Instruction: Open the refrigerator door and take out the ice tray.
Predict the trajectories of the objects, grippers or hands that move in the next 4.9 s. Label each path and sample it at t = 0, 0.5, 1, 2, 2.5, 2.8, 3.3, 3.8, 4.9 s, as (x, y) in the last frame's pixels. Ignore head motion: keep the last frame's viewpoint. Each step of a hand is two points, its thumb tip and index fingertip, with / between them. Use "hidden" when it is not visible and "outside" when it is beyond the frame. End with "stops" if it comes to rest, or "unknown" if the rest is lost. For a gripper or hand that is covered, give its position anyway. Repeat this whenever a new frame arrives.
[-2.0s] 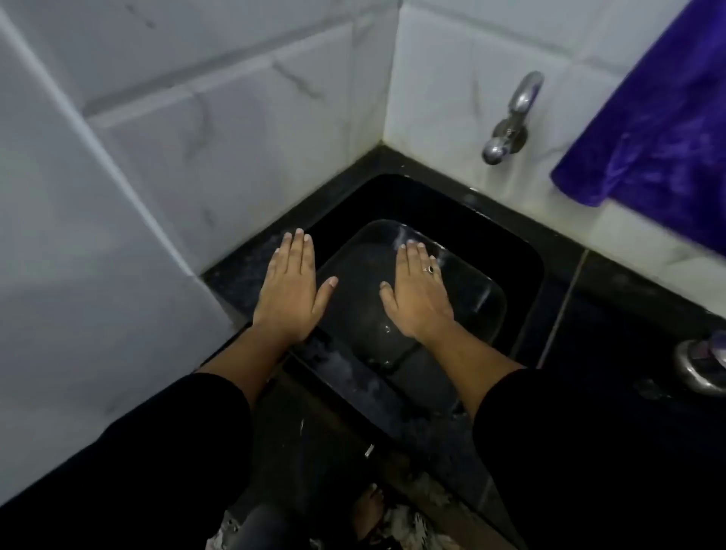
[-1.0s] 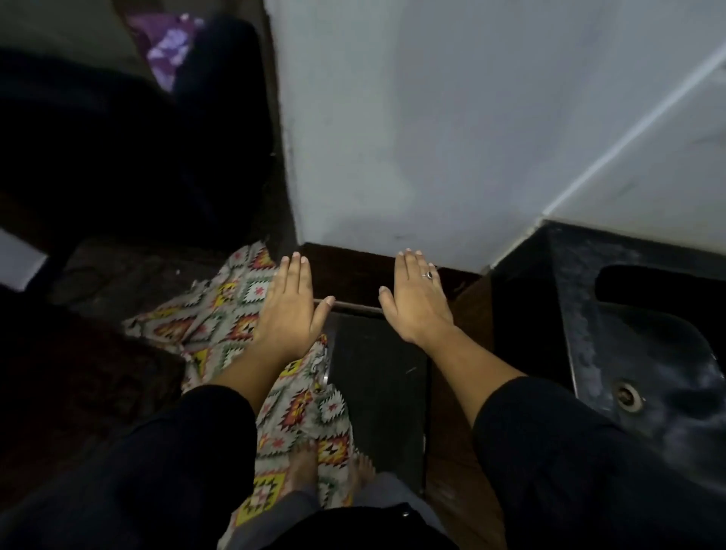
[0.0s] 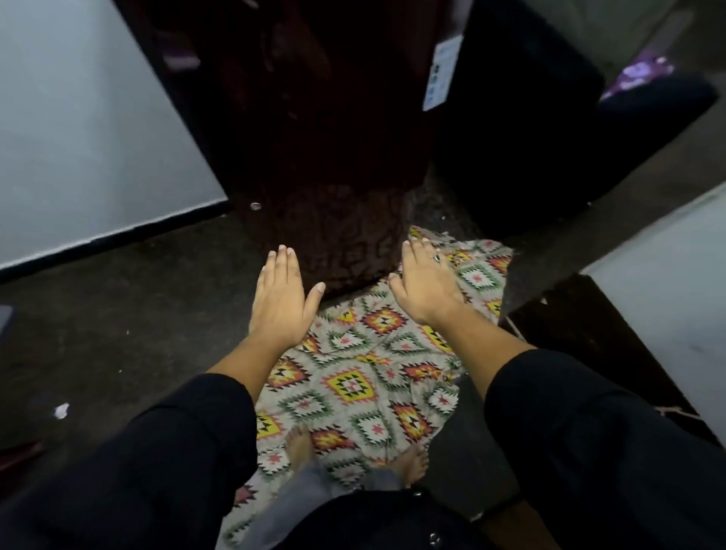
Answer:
maroon refrigerator door: (323, 125) (323, 125) (330, 123) (321, 119) (355, 166) (393, 181) (459, 215) (516, 214) (548, 211)
left hand: (318, 282)/(286, 252) (167, 172)/(122, 132) outside (156, 26)/outside (270, 133)/(265, 33) (373, 183)/(383, 75) (568, 210)/(606, 98) (702, 203)/outside outside
right hand: (394, 270)/(409, 241) (268, 168)/(298, 150) (197, 50)/(190, 70) (206, 79)/(199, 117) (336, 151)/(337, 186) (448, 177)/(422, 193) (693, 154)/(682, 148) outside outside

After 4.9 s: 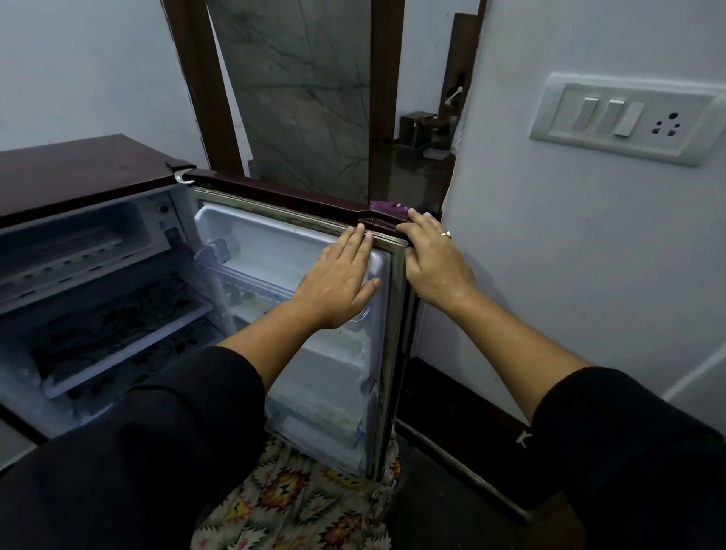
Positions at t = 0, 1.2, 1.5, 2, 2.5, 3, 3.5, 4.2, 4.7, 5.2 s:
maroon refrigerator door: (312, 335) (325, 286) stops
white ice tray: (51, 255) (51, 255) (51, 255) (51, 255) (66, 256) (75, 261) (88, 274) (121, 326) (241, 361) (381, 385)
left hand: (374, 275)/(361, 232) (65, 311)/(34, 288) (59, 297)/(24, 285) (40, 276)/outside (2, 265)/(16, 264) outside (1, 298)/(14, 291) (5, 342)/(26, 332) (147, 357)/(169, 348) (314, 362)/(333, 354)
right hand: (411, 249)/(400, 224) (126, 288)/(134, 261) (110, 275)/(119, 254) (94, 253)/(111, 235) (111, 236)/(120, 246) (133, 242)/(132, 244) (145, 254)/(142, 256) (193, 308)/(186, 317) (305, 347)/(294, 360) (456, 381)/(439, 398)

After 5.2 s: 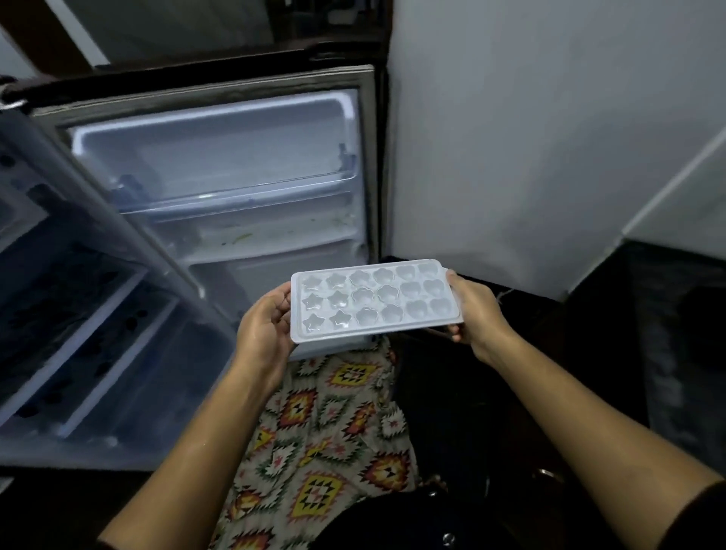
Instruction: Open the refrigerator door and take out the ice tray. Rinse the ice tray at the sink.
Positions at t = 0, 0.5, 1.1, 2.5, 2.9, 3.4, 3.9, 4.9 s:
white ice tray: (373, 299) (575, 271) outside outside outside outside outside outside
left hand: (292, 300)/(311, 284) (486, 247)/(508, 240) (698, 244)/outside outside outside outside outside outside
right hand: (451, 271)/(437, 293) (661, 267)/(633, 286) outside outside outside outside outside outside

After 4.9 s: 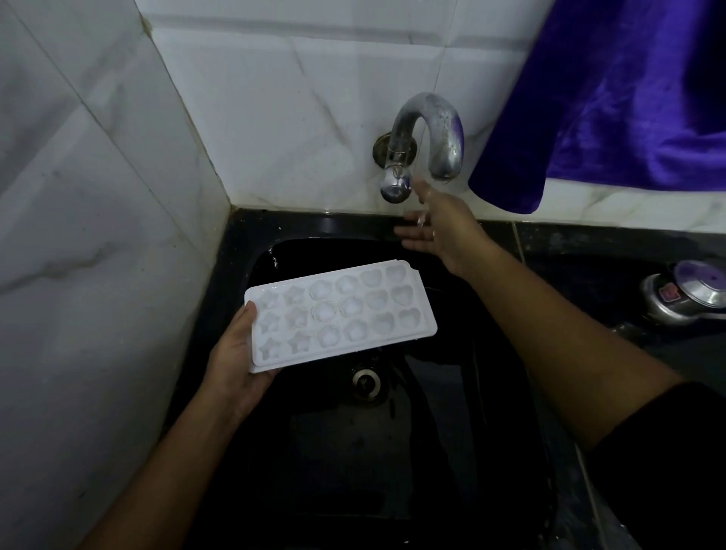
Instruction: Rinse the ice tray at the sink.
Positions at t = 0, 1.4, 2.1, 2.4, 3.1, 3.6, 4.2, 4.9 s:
white ice tray: (338, 315) (409, 299) (467, 292) (464, 278) (388, 272) (334, 272) (392, 256) (469, 268)
left hand: (256, 303)/(281, 300) (330, 278)/(352, 276) (383, 262)/(408, 267) (379, 246)/(409, 254) (304, 250)/(337, 253) (247, 258)/(286, 256) (311, 238)/(341, 241) (393, 240)/(416, 247)
right hand: (412, 185)/(409, 200) (494, 282)/(472, 286) (559, 280)/(538, 283) (551, 268)/(530, 270) (468, 252)/(449, 256) (412, 244)/(393, 250) (471, 237)/(451, 237) (547, 260)/(525, 259)

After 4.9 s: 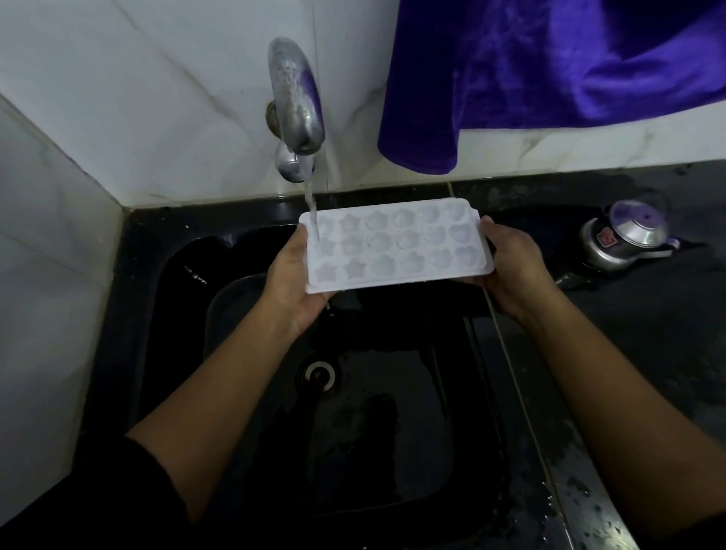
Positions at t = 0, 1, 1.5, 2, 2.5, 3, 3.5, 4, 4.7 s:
white ice tray: (395, 244) (248, 317) (256, 331) (269, 364) (304, 394) (320, 424) (267, 415) (254, 429) (263, 412)
left hand: (305, 224)/(337, 228) (134, 325)/(187, 314) (142, 337)/(193, 325) (147, 365)/(208, 348) (165, 402)/(225, 375) (181, 447)/(238, 415) (127, 421)/(190, 396) (121, 418)/(184, 397) (138, 397)/(198, 380)
right hand: (476, 223)/(452, 226) (295, 146)/(289, 164) (324, 217)/(324, 229) (365, 316)/(353, 328) (358, 349)/(358, 324) (384, 375)/(377, 349) (334, 388)/(332, 350) (320, 376)/(331, 380) (327, 373)/(330, 356)

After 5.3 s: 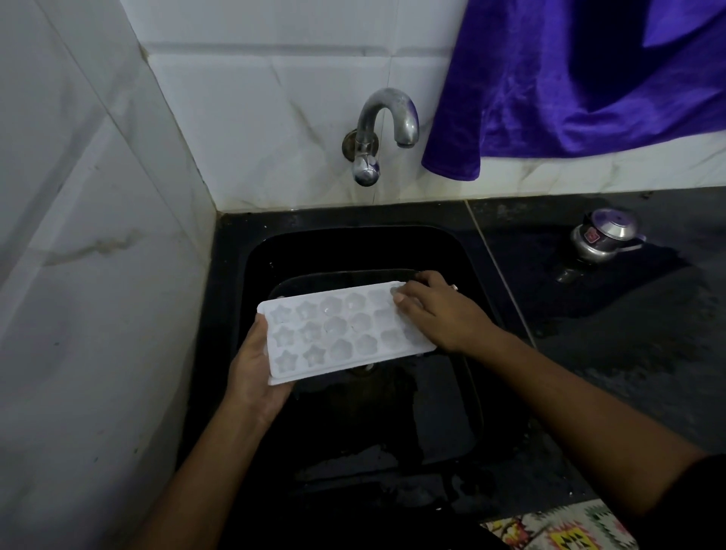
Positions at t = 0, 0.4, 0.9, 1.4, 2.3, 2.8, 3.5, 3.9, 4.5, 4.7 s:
white ice tray: (347, 331) (346, 329) (333, 326) (337, 330) (345, 329) (341, 324) (337, 325) (346, 326) (352, 328) (344, 327)
right hand: (396, 298)/(393, 295) (386, 297)/(386, 293) (383, 295)/(378, 291) (390, 288)/(382, 296) (386, 289)/(389, 297) (384, 298)/(382, 291) (385, 296)/(381, 291) (364, 304)/(370, 292) stops

